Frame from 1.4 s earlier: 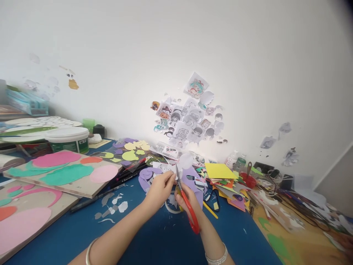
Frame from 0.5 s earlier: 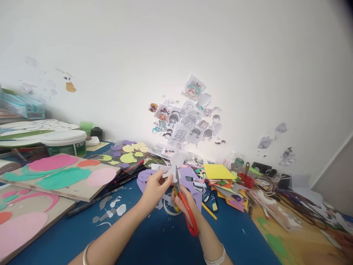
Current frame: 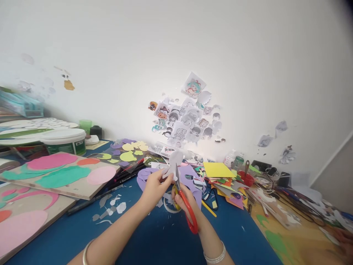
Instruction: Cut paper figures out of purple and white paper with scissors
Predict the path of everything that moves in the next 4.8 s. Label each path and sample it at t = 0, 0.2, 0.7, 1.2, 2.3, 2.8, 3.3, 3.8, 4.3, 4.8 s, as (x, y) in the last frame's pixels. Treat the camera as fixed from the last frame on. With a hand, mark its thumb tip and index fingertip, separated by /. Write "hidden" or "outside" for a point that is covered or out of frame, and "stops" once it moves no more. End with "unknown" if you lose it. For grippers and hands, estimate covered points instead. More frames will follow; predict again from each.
red-handled scissors: (185, 201) (185, 201) (184, 201) (184, 200) (177, 214) stops
white paper doll cutout: (174, 165) (174, 166) (174, 165) (174, 165) (166, 160) (175, 169) (178, 174) (178, 176) (171, 170) (185, 176)
left hand: (172, 175)/(172, 182) (173, 176)/(171, 183) (175, 176)/(172, 183) (175, 176)/(172, 183) (169, 166)/(164, 180) (179, 176)/(172, 190) (181, 181)/(181, 190) (180, 178)/(179, 183) (173, 173)/(174, 180) (180, 184)/(179, 171)
right hand: (175, 195)/(170, 181) (176, 194)/(170, 180) (175, 193)/(170, 181) (176, 192)/(171, 182) (175, 216)/(174, 189) (184, 183)/(181, 177) (186, 183)/(182, 180) (182, 184)/(180, 187) (187, 182)/(186, 190) (191, 177)/(188, 182)

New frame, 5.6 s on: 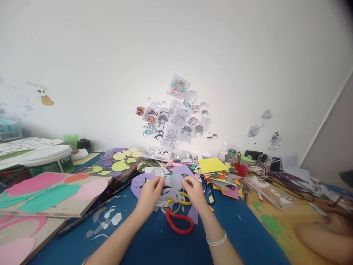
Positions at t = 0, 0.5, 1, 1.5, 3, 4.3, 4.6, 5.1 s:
white paper doll cutout: (174, 187) (173, 192) (174, 194) (175, 207) (152, 180) (118, 184) (118, 187) (150, 174)
left hand: (166, 178)/(164, 189) (171, 182)/(168, 186) (173, 183)/(167, 192) (175, 184)/(173, 199) (150, 169)/(150, 174) (119, 175)/(118, 173) (120, 175)/(119, 176) (131, 173)/(132, 176)
right hand: (182, 180)/(183, 187) (180, 182)/(181, 189) (180, 180)/(181, 191) (171, 189)/(173, 196) (197, 177)/(197, 181) (143, 171)/(137, 163) (138, 173)/(135, 174) (151, 172)/(153, 173)

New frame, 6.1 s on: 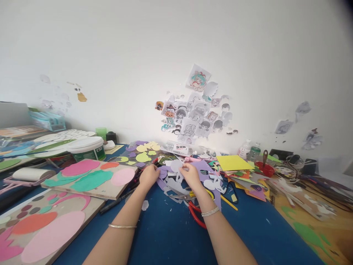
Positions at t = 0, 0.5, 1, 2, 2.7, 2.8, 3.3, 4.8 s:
white paper doll cutout: (176, 170) (176, 170) (177, 170) (184, 172) (185, 206) (186, 209) (173, 210) (174, 205)
purple paper hair-shaped cutout: (163, 174) (161, 173) (156, 167) (172, 205) (167, 196) (167, 195) (164, 188) (167, 183)
left hand: (159, 170)/(158, 171) (159, 170)/(157, 171) (153, 163)/(150, 165) (171, 197)/(167, 198) (169, 186)/(166, 190) (169, 186)/(166, 190) (167, 177)/(160, 182) (165, 174)/(158, 180)
right hand: (181, 168)/(180, 169) (181, 168)/(180, 169) (182, 168)/(182, 169) (188, 171)/(187, 168) (187, 194)/(174, 198) (186, 199)/(172, 204) (166, 197)/(166, 196) (172, 193)/(171, 196)

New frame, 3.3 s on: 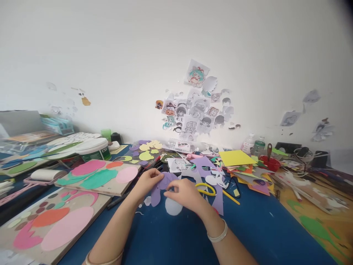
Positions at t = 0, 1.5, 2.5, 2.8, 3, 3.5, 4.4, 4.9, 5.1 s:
white paper doll cutout: (174, 205) (176, 200) (174, 180) (176, 180) (176, 180) (177, 181) (180, 184) stops
purple paper hair-shaped cutout: (163, 184) (167, 179) (168, 173) (169, 174) (169, 173) (172, 175) stops
left hand: (167, 174)/(162, 179) (165, 171)/(159, 176) (164, 168)/(160, 166) (164, 167)/(162, 166) (163, 168)/(162, 167) (167, 170)/(167, 170) (170, 171)/(170, 171) stops
right hand: (167, 192)/(167, 192) (173, 189)/(172, 191) (174, 174)/(177, 174) (177, 174)/(181, 176) (177, 173)/(181, 176) (177, 172)/(181, 175) stops

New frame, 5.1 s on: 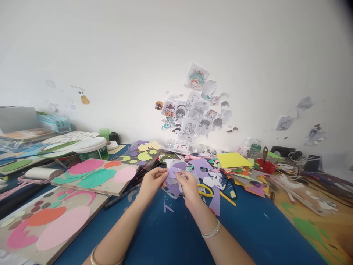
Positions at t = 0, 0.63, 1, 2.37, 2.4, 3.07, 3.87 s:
white paper doll cutout: (178, 185) (171, 185) (170, 185) (171, 189) stops
purple paper hair-shaped cutout: (173, 176) (167, 174) (166, 174) (168, 181) stops
left hand: (170, 172)/(169, 171) (162, 167)/(163, 165) (160, 168)/(163, 165) (168, 173)/(168, 178) (168, 173)/(168, 178) (169, 171)/(169, 175) (168, 170)/(168, 172)

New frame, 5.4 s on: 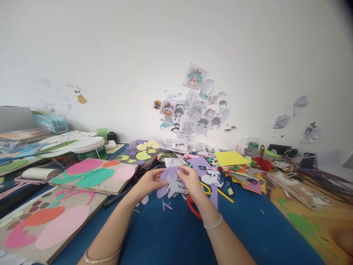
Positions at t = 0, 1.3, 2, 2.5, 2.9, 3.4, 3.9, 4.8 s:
right hand: (177, 171)/(176, 166) (178, 171)/(175, 167) (177, 172)/(175, 168) (177, 173)/(175, 169) (176, 173)/(176, 168) (177, 172)/(176, 168) (177, 171)/(177, 169) (177, 175)/(178, 174)

